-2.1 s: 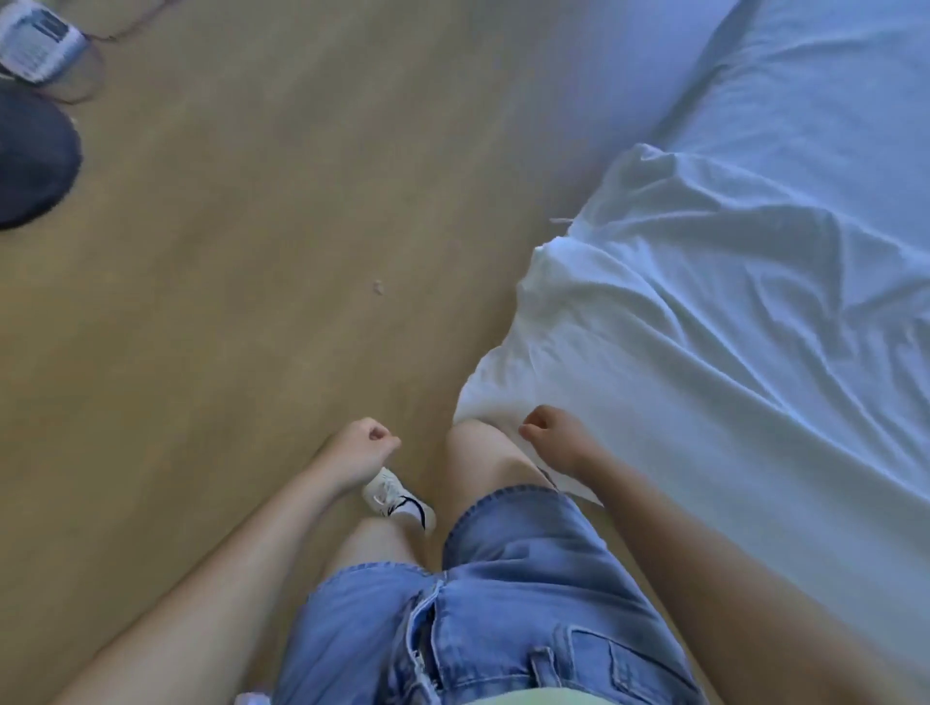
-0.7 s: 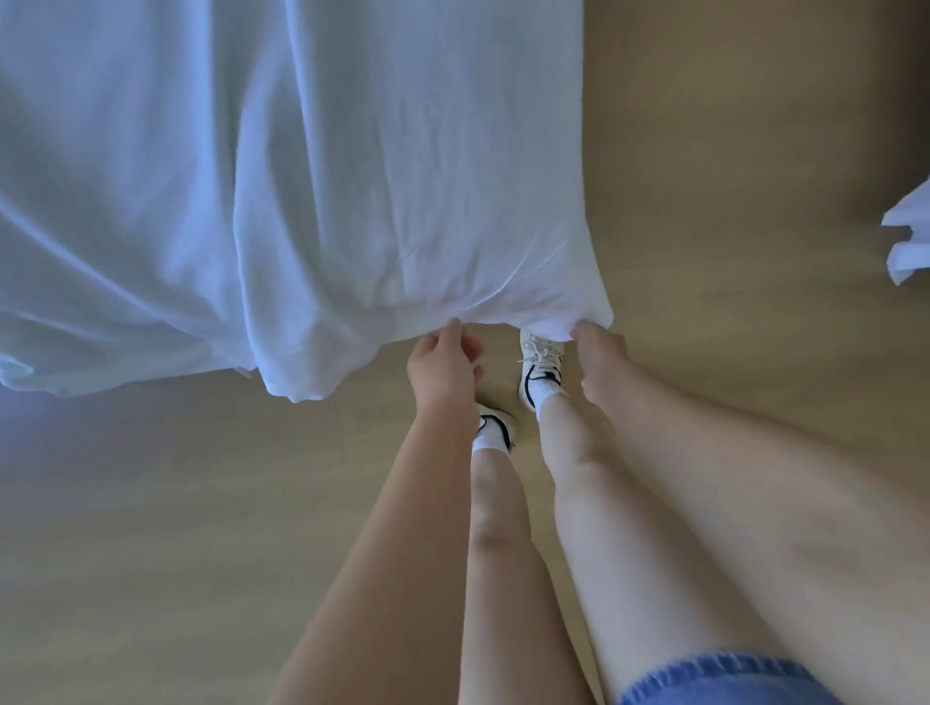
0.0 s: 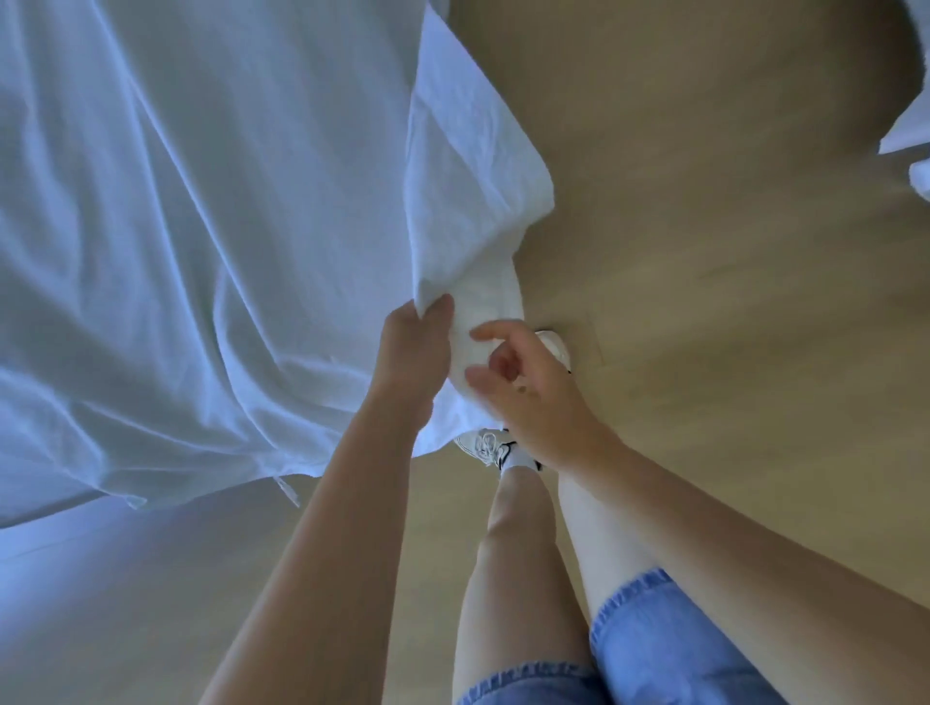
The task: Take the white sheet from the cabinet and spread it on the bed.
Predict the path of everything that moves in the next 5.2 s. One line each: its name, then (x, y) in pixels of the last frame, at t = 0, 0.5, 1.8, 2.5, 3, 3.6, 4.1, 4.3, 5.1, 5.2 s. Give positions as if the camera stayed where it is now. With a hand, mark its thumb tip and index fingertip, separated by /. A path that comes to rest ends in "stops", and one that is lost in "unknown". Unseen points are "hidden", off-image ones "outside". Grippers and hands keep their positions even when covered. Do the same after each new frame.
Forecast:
white sheet: (291, 233) (139, 146) outside outside outside outside outside outside outside outside
left hand: (444, 303)/(464, 318) (273, 318)/(346, 336) outside outside outside outside outside outside outside outside
right hand: (466, 367)/(461, 325) (303, 317)/(298, 332) outside outside outside outside outside outside outside outside

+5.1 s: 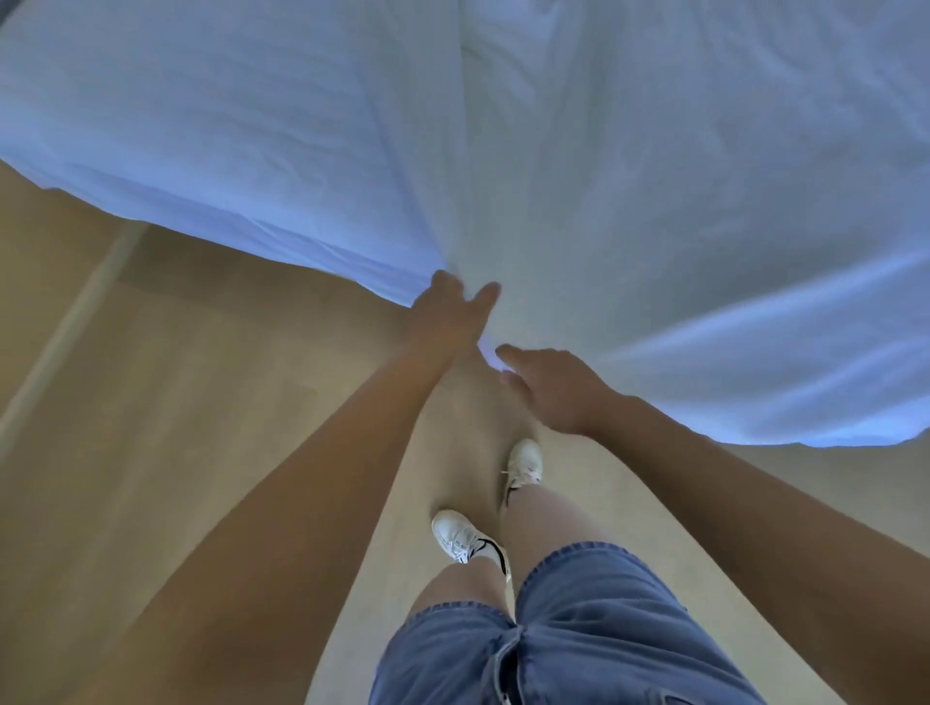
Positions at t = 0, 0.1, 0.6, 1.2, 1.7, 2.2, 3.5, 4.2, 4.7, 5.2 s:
white sheet: (654, 204) (641, 181) (504, 119) (373, 50) (211, 26) (162, 3) (89, 59) (129, 91) (622, 198) (622, 198)
left hand: (492, 283)/(460, 288) (487, 286)/(446, 274) (368, 312)/(368, 322) (192, 185)/(196, 188) (107, 133)/(95, 123) (25, 153)/(8, 143) outside outside (27, 216)/(36, 226) (263, 257)/(254, 259)
right hand: (508, 371)/(509, 373) (506, 378)/(509, 387) (332, 206)/(348, 207) (220, 144)/(266, 150) (73, 176)/(79, 169) (83, 72)/(108, 83) (51, 86)/(97, 98) outside/(8, 203) (108, 223)/(132, 235) (286, 339)/(302, 347)

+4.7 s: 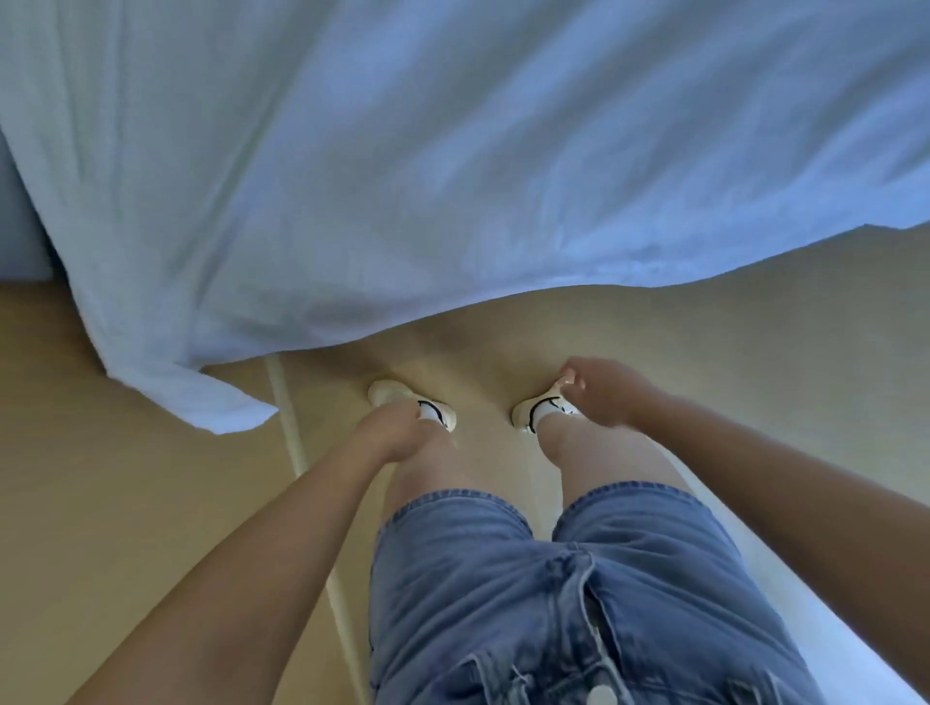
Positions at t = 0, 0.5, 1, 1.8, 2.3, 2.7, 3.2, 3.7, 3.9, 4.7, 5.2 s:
white sheet: (450, 145) (450, 145) (450, 145) (450, 145) outside outside outside outside outside outside (696, 8)
left hand: (428, 422)/(413, 421) (845, 325)/(836, 334) outside outside outside outside outside outside outside outside (838, 134)/(815, 77)
right hand: (564, 382)/(562, 373) outside outside outside outside outside outside outside outside outside/(920, 32) outside/(844, 45)

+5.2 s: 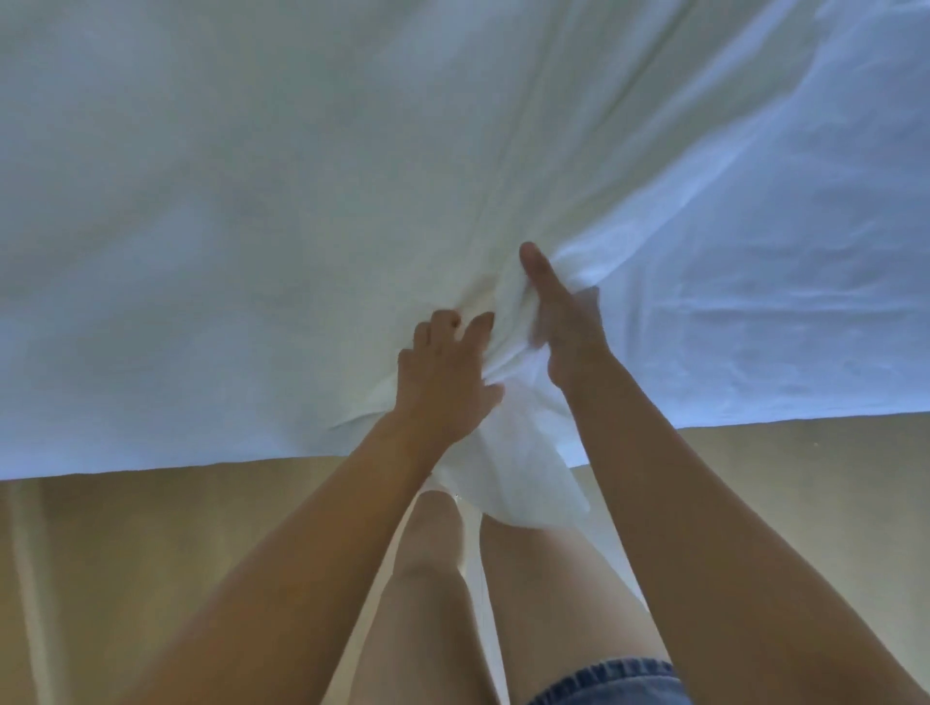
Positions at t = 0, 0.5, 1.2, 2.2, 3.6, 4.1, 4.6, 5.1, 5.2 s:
white sheet: (349, 204) (291, 175) (132, 198) outside outside stops
left hand: (497, 384)/(485, 308) (395, 296)/(359, 280) (247, 360)/(237, 356) outside (6, 603)/outside (581, 673)/(578, 671) outside outside outside
right hand: (518, 229)/(535, 270) (364, 243)/(358, 252) (214, 292)/(225, 310) outside (240, 576)/(248, 579) outside outside outside outside

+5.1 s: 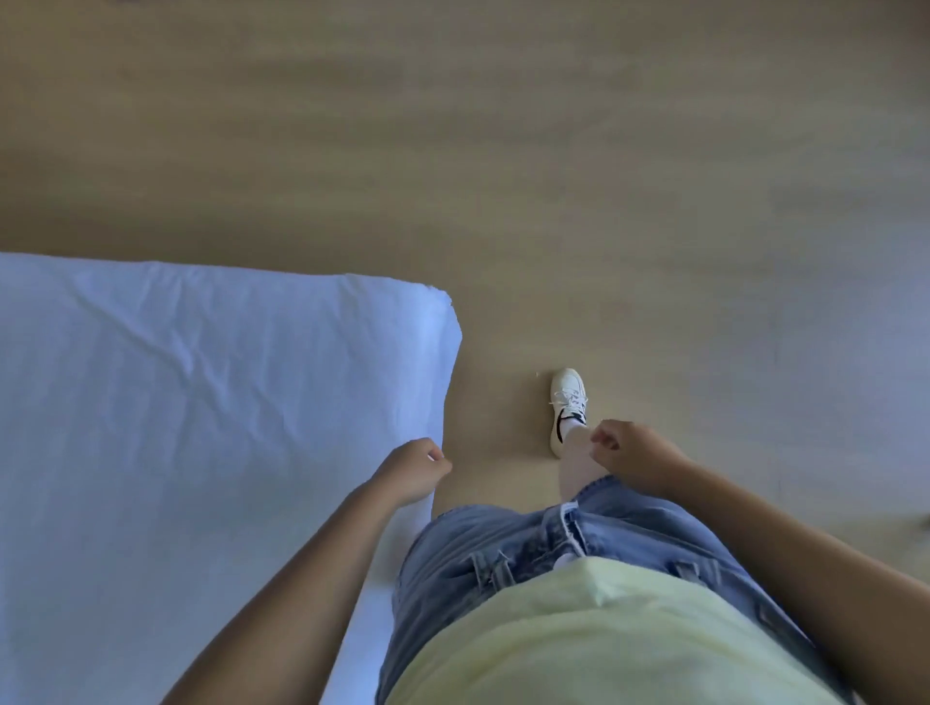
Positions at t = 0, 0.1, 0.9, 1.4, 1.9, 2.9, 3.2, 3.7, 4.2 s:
left hand: (444, 457)/(443, 459) (468, 402)/(466, 408) (311, 90)/(317, 105) (148, 71)/(134, 57) outside outside outside outside outside
right hand: (594, 447)/(591, 446) (610, 378)/(610, 382) (414, 18)/(420, 32) outside outside outside outside outside outside

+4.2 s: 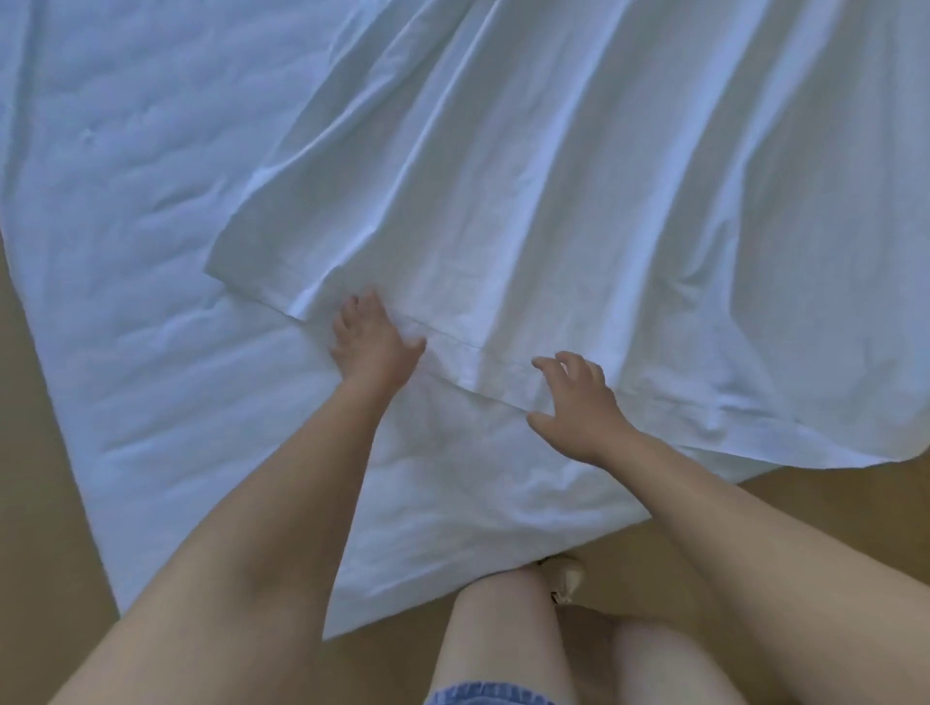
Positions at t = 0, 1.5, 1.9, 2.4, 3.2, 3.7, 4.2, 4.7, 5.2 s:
white sheet: (610, 218) (883, 189) outside outside outside outside outside outside outside
left hand: (418, 330)/(363, 286) (731, 313)/(647, 305) outside/(833, 296) outside/(915, 278) outside outside outside outside outside
right hand: (531, 405)/(537, 353) (756, 340)/(762, 347) outside outside outside outside outside outside outside

